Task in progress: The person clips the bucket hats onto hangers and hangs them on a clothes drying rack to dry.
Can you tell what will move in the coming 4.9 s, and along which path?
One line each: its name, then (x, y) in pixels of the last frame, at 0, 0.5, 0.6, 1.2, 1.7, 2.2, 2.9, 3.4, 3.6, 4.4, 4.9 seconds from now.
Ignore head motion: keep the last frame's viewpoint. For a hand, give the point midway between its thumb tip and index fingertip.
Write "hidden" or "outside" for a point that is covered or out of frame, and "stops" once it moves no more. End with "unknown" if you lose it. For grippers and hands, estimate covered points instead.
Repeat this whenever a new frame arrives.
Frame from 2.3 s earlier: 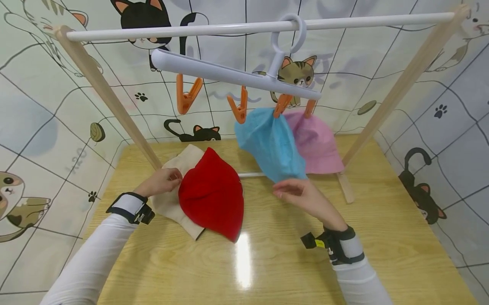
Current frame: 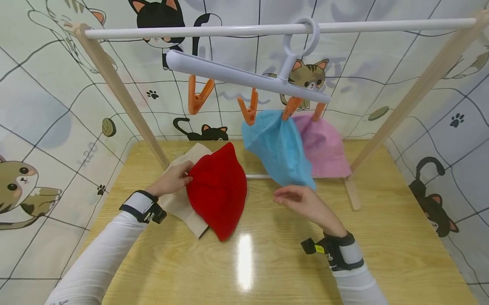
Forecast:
red bucket hat: (218, 190) (213, 182) (211, 180) (208, 172) (201, 168) (198, 167) (206, 167) (212, 162) (213, 162) (221, 158) (223, 158)
left hand: (196, 176) (199, 159) (198, 157) (202, 149) (196, 145) (192, 142) (202, 143) (207, 139) (210, 138) (219, 135) (221, 131)
right hand: (280, 198) (278, 199) (277, 200) (276, 201) (277, 201) (275, 199) (274, 187) (277, 175) (277, 170) (269, 148) (259, 133)

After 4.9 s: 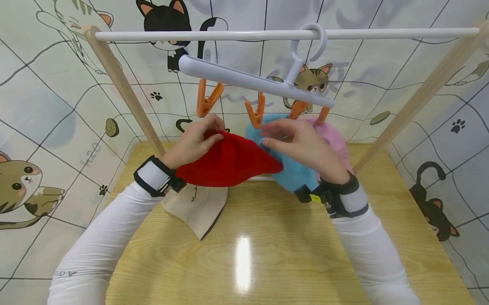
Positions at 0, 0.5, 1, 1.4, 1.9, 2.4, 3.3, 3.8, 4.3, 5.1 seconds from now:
red bucket hat: (228, 160) (228, 162) (231, 162) (238, 164) (245, 161) (249, 160) (251, 158) (255, 155) (256, 155) (255, 151)
white hanger with orange clips: (261, 84) (261, 84) (261, 83) (261, 83) (262, 85) (263, 87) (266, 92) (267, 92) (266, 90) (266, 88)
left hand: (226, 133) (227, 136) (232, 137) (241, 135) (251, 129) (253, 128) (258, 123) (257, 124) (246, 126) (219, 129)
right hand: (265, 137) (260, 124) (254, 115) (254, 115) (252, 111) (257, 111) (256, 114) (257, 118) (266, 114) (285, 125)

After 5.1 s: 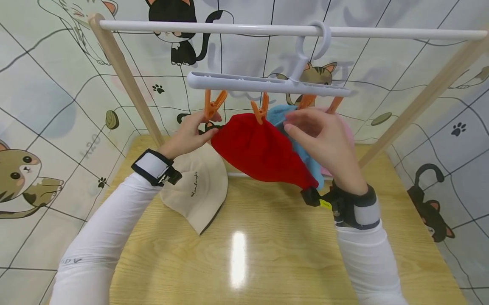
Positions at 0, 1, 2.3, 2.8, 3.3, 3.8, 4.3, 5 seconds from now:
cream bucket hat: (196, 186) (196, 186) (196, 186) (203, 180) (206, 176) (212, 175) (217, 173) (208, 170)
left hand: (222, 124) (183, 148) (166, 176) (168, 185) (168, 167) (171, 162) (173, 157) (168, 149)
right hand: (289, 121) (295, 144) (288, 177) (287, 182) (293, 181) (293, 185) (291, 192) (288, 193)

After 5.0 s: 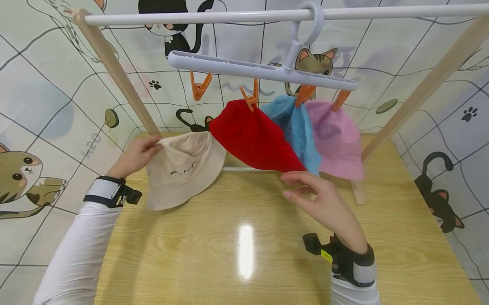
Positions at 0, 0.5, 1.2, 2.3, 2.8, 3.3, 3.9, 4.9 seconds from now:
cream bucket hat: (183, 168) (172, 168) (173, 171) (176, 166) (174, 165) (167, 167) (183, 172) (197, 162)
left hand: (166, 146) (159, 144) (164, 146) (171, 140) (167, 137) (160, 141) (176, 145) (194, 134)
right hand: (287, 186) (286, 186) (284, 186) (268, 177) (265, 171) (264, 170) (256, 162) (234, 127)

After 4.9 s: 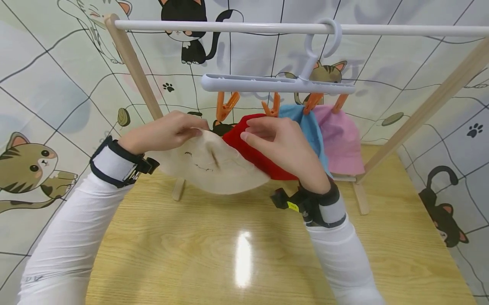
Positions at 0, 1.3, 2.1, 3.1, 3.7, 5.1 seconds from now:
cream bucket hat: (209, 163) (214, 158) (214, 153) (216, 153) (216, 150) (206, 139)
left hand: (207, 135) (218, 125) (216, 119) (217, 116) (218, 111) (207, 98)
right hand: (248, 130) (221, 101) (219, 106) (219, 108) (229, 118) (248, 154)

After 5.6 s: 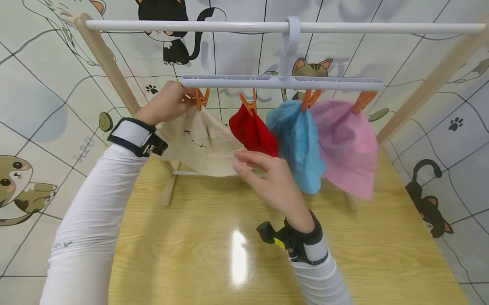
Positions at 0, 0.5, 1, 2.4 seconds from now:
cream bucket hat: (200, 141) (208, 139) (216, 134) (202, 135)
left hand: (201, 100) (208, 97) (214, 92) (193, 92)
right hand: (238, 161) (237, 164) (237, 166) (234, 174)

